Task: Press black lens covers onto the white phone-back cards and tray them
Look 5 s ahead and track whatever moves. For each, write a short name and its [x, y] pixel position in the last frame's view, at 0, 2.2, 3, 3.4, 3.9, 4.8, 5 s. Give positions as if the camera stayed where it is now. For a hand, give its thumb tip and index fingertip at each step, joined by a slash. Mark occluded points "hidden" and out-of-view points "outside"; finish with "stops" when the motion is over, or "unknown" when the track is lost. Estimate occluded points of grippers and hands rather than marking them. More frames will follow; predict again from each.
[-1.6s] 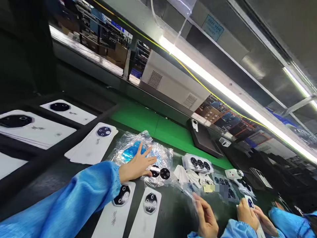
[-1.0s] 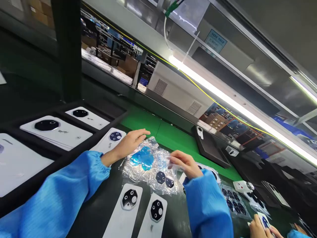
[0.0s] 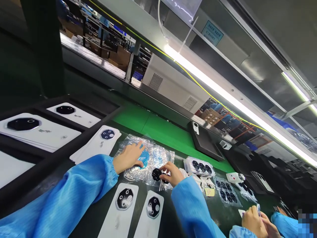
white phone-back card: [119, 216] [116, 223] [122, 217] [147, 184] [148, 175] stops
black round lens cover: [157, 175] hidden hidden [172, 170] [170, 167] [168, 169] [167, 170]
left hand: [141, 163]/[146, 150] [110, 195]/[111, 195] [133, 195]/[125, 199] [151, 169]/[146, 171] [151, 164]/[147, 167] stops

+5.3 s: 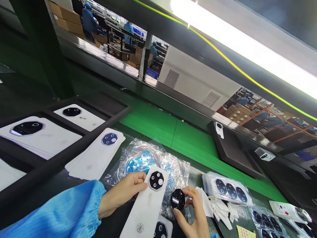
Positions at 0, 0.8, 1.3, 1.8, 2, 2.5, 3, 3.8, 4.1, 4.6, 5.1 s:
white phone-back card: [147, 206] [147, 208] [145, 206] [140, 217] [140, 217] [141, 218] [141, 219] [139, 222] [138, 222] [137, 223] [136, 224]
black round lens cover: [178, 199] [178, 200] [177, 199] [158, 191] [158, 192] [158, 191] [157, 192] [155, 193] [153, 195] stops
left hand: [153, 186]/[149, 188] [152, 185]/[149, 188] [153, 185]/[150, 188] [153, 195]/[153, 190] [153, 196]/[152, 189] [154, 195]/[153, 189] [155, 194]/[152, 191] [153, 185]/[150, 190] [154, 183]/[147, 191] [154, 184]/[145, 191] [154, 185]/[144, 192]
right hand: [178, 204]/[180, 193] [178, 204]/[180, 193] [179, 204]/[180, 192] [164, 201]/[162, 185] [162, 202]/[161, 185] [161, 201]/[160, 185] [160, 201]/[159, 185] [158, 203]/[157, 188] [156, 205]/[155, 189] [155, 205]/[155, 189] [154, 206]/[154, 190]

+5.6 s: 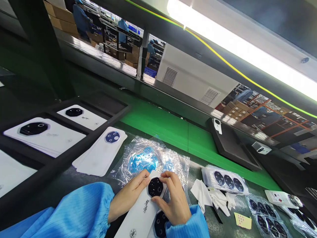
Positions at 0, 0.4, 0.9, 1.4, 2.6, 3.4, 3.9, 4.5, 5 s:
white phone-back card: [142, 211] [140, 211] [139, 211] [138, 211] [138, 210] [137, 217] [138, 214] [137, 211] [134, 214]
black round lens cover: [155, 187] [154, 188] [154, 187] [154, 188] [154, 186] [154, 189] [153, 187] [152, 187] [149, 192]
left hand: [152, 176]/[148, 184] [150, 178]/[149, 185] [151, 181]/[150, 185] [151, 181]/[149, 185] [153, 181]/[151, 184] [161, 195]/[157, 183] [154, 192]/[154, 173] [151, 193]/[150, 167] [155, 182]/[150, 184]
right hand: [154, 196]/[157, 181] [150, 197]/[158, 182] [149, 196]/[157, 181] [149, 196]/[156, 181] [167, 180]/[162, 177] [166, 184]/[165, 181] [158, 191]/[158, 188] [158, 185]/[158, 193] [157, 185]/[156, 191]

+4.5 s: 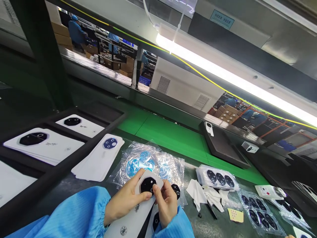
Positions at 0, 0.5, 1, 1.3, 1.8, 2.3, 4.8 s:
white phone-back card: [135, 210] [133, 211] [128, 213] [133, 206] [133, 211] [134, 211] [124, 183]
black round lens cover: [149, 186] [147, 190] [143, 193] [144, 183] [142, 185] [144, 184] [127, 156]
left hand: [149, 192]/[146, 170] [151, 181]/[148, 183] [151, 179]/[142, 184] [150, 168]/[141, 176] [150, 171]/[142, 176] [147, 166]/[143, 176] [125, 151]/[125, 141]
right hand: [154, 183]/[155, 192] [153, 182]/[153, 190] [151, 182]/[151, 195] [148, 185]/[143, 180] [150, 182]/[150, 193] [152, 181]/[146, 184] [157, 185]/[156, 178]

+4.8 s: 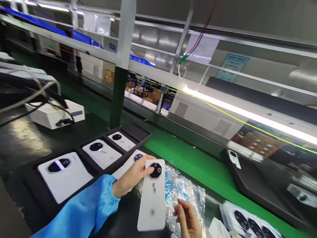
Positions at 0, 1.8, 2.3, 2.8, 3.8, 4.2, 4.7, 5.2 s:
white phone-back card: [153, 195] [162, 229] [121, 135] [121, 142] stops
white phone-back card: outside outside outside outside outside outside outside [169, 213]
black round lens cover: [156, 171] [167, 204] [114, 127] [117, 137] stops
black round lens cover: [194, 228] [194, 228] [194, 228] [194, 228] [194, 231] [194, 234] [199, 219] [191, 210]
left hand: [155, 166]/[153, 159] [166, 200]/[169, 192] [117, 124]/[113, 121] [123, 134]/[116, 130] outside outside outside/[176, 217] [165, 211]/[170, 189]
right hand: [179, 206]/[176, 201] [176, 205]/[172, 213] [185, 203]/[179, 203] [201, 229]/[197, 237] outside/[194, 223] outside/[192, 220] [198, 226]/[198, 210] [190, 213]/[191, 202]

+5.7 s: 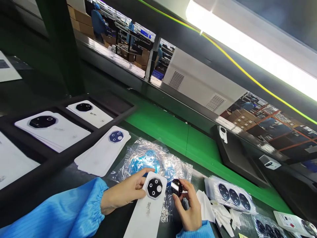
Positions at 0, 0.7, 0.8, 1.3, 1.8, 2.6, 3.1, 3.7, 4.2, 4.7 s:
white phone-back card: [148, 211] [147, 212] [147, 212] [146, 214] [146, 214] [145, 227] [144, 229] [145, 231] [144, 231] [137, 231]
black round lens cover: [176, 188] [176, 188] [176, 188] [175, 188] [175, 189] [158, 204] [157, 204] [157, 205] [157, 205] [155, 206]
left hand: [146, 196]/[154, 169] [145, 197]/[155, 170] [145, 196]/[155, 170] [145, 196]/[155, 171] [145, 197]/[156, 171] [145, 212]/[160, 182] [145, 212]/[160, 181] [145, 214]/[162, 183] [146, 214]/[161, 182] [152, 197]/[157, 180]
right hand: [175, 192]/[178, 180] [175, 192]/[178, 180] [175, 192]/[178, 180] [175, 192]/[177, 181] [175, 192]/[177, 180] [159, 212]/[162, 193] [158, 210]/[160, 193] [157, 210]/[159, 192] [156, 210]/[160, 194] [151, 216]/[158, 196]

